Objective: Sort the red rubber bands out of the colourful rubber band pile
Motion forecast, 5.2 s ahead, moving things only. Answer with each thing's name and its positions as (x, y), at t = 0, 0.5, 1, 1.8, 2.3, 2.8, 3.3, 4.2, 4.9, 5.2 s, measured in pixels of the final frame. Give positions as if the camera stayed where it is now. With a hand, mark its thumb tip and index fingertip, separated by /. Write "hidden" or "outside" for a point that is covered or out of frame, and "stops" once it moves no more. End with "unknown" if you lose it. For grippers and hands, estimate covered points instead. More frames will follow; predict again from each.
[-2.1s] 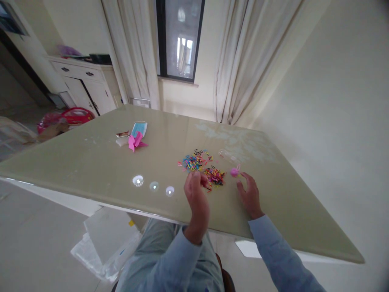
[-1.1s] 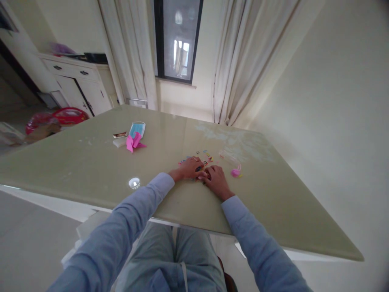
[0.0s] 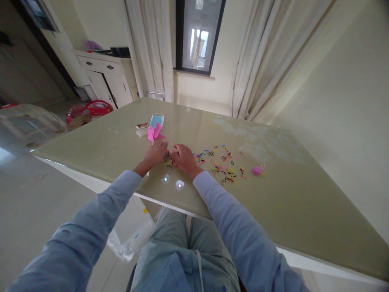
pile of colourful rubber bands: (170, 160) (167, 157) (167, 157) (167, 157) (167, 158) (174, 159) (178, 158) stops
left hand: (167, 147)/(167, 147) (212, 156)/(206, 145) (228, 153)/(226, 146) (224, 165)/(224, 165) (186, 151)/(182, 146) (177, 151)/(172, 149) (185, 151)/(179, 145) (224, 159)/(218, 158) (209, 161)/(212, 161) (191, 147)/(193, 147)
right hand: (171, 150)/(173, 149) (236, 173)/(240, 167) (235, 170)/(232, 171) (227, 178)/(228, 178) (213, 165)/(210, 166) (208, 156)/(208, 148) (214, 158)/(213, 156) (228, 155)/(224, 156) (228, 169)/(227, 170) (219, 163)/(217, 166)

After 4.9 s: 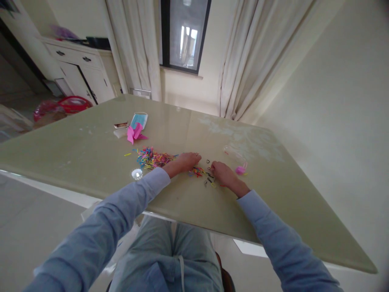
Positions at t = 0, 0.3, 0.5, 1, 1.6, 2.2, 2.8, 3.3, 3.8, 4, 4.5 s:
left hand: (194, 162)/(197, 161) (174, 147)/(177, 147) (164, 146)/(164, 146) (195, 162)/(192, 151) (223, 190)/(224, 182) (216, 180)/(213, 179) (205, 177)/(205, 177) (184, 166)/(185, 167) (203, 179)/(202, 176) (196, 172)/(199, 173) (163, 158)/(165, 159)
right hand: (212, 169)/(212, 170) (203, 164)/(202, 166) (187, 155)/(185, 156) (215, 155)/(211, 152) (248, 173)/(244, 172) (247, 173)/(245, 175) (248, 178)/(245, 177) (232, 167)/(228, 168) (227, 171)/(226, 173) (218, 171)/(217, 173) (200, 165)/(201, 163)

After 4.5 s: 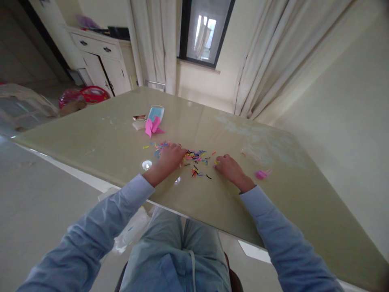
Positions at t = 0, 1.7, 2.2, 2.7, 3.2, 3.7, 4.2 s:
left hand: (180, 154)/(181, 155) (192, 157)/(194, 158) unknown
right hand: (215, 165)/(216, 162) (212, 157)/(209, 159) (206, 175)/(207, 167) (208, 166)/(206, 166) (207, 160)/(206, 162) (188, 147)/(184, 147) (206, 165)/(197, 158)

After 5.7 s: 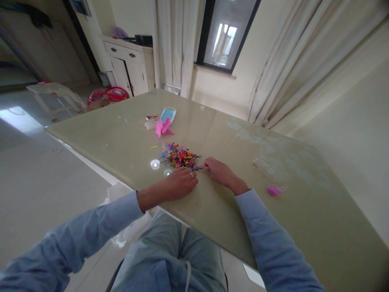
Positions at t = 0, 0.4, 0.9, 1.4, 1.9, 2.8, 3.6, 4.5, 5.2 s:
clear plastic bottle: (265, 170) (265, 170) (265, 170) (265, 170) (271, 166) (181, 125) (254, 170) (251, 164) (242, 156)
pink bottle lid: (273, 191) (273, 191) (273, 191) (273, 191) (273, 191) (273, 191) (275, 187) (279, 185) (279, 185)
left hand: (193, 185)/(191, 185) (175, 167)/(177, 167) (192, 194)/(201, 188) (188, 163)/(193, 160) (237, 185)/(241, 184) (191, 136)/(186, 125) (260, 165)/(248, 157) (242, 169)/(241, 167) (241, 196)/(239, 197)
right hand: (206, 167)/(204, 168) (194, 155)/(189, 156) (231, 173)/(226, 170) (274, 179)/(280, 173) (274, 173)/(275, 173) (220, 160)/(219, 158) (272, 187)/(270, 179) (254, 177)/(252, 166) (247, 166)/(250, 155)

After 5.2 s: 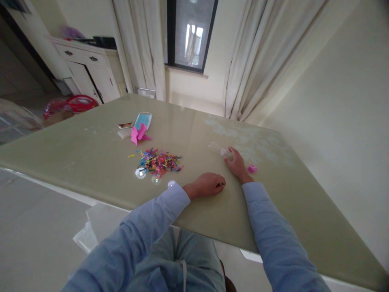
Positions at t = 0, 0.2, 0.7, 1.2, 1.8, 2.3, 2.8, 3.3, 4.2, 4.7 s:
clear plastic bottle: (220, 150) (220, 151) (239, 147) (238, 151) (231, 155) (238, 162) stops
red rubber band: hidden hidden hidden hidden hidden hidden (181, 168) (194, 164) (216, 174) (233, 184)
left hand: (222, 186)/(222, 187) (222, 188)/(221, 189) (222, 188)/(221, 189) (221, 188)/(221, 189) (220, 193)/(219, 194) (219, 206)/(215, 204) (219, 203)/(213, 202) (216, 201)/(212, 201) (206, 179)/(204, 178) (174, 171)/(174, 169)
right hand: (226, 158)/(227, 147) (225, 158)/(227, 149) (236, 147)/(243, 139) (235, 152)/(236, 142) (228, 157)/(226, 149) (189, 167)/(186, 165) (183, 166)/(181, 168) (195, 163)/(195, 165) (219, 177)/(218, 175) (235, 188)/(235, 187)

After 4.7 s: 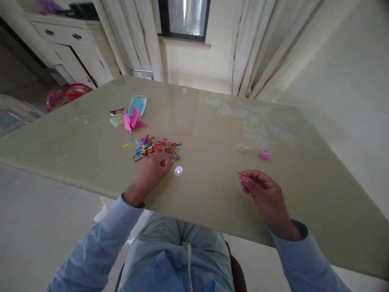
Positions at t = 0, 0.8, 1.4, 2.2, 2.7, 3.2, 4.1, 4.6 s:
red rubber band: (240, 174) (245, 178) stops
red rubber band: hidden hidden (162, 162) (163, 161) (192, 162) (212, 174) (229, 180) (238, 173)
left hand: (173, 160)/(173, 157) (168, 157)/(167, 154) (159, 163)/(159, 162) (163, 162)/(162, 164) (192, 161)/(193, 165) (214, 177)/(211, 174) (228, 185)/(224, 172) (236, 178)/(235, 165)
right hand: (243, 178)/(243, 177) (250, 181)/(248, 181) (249, 184)/(249, 182) (249, 184)/(249, 181) (251, 185)/(250, 182) (253, 186)/(250, 182) (253, 186)/(250, 182) (257, 185)/(253, 181)

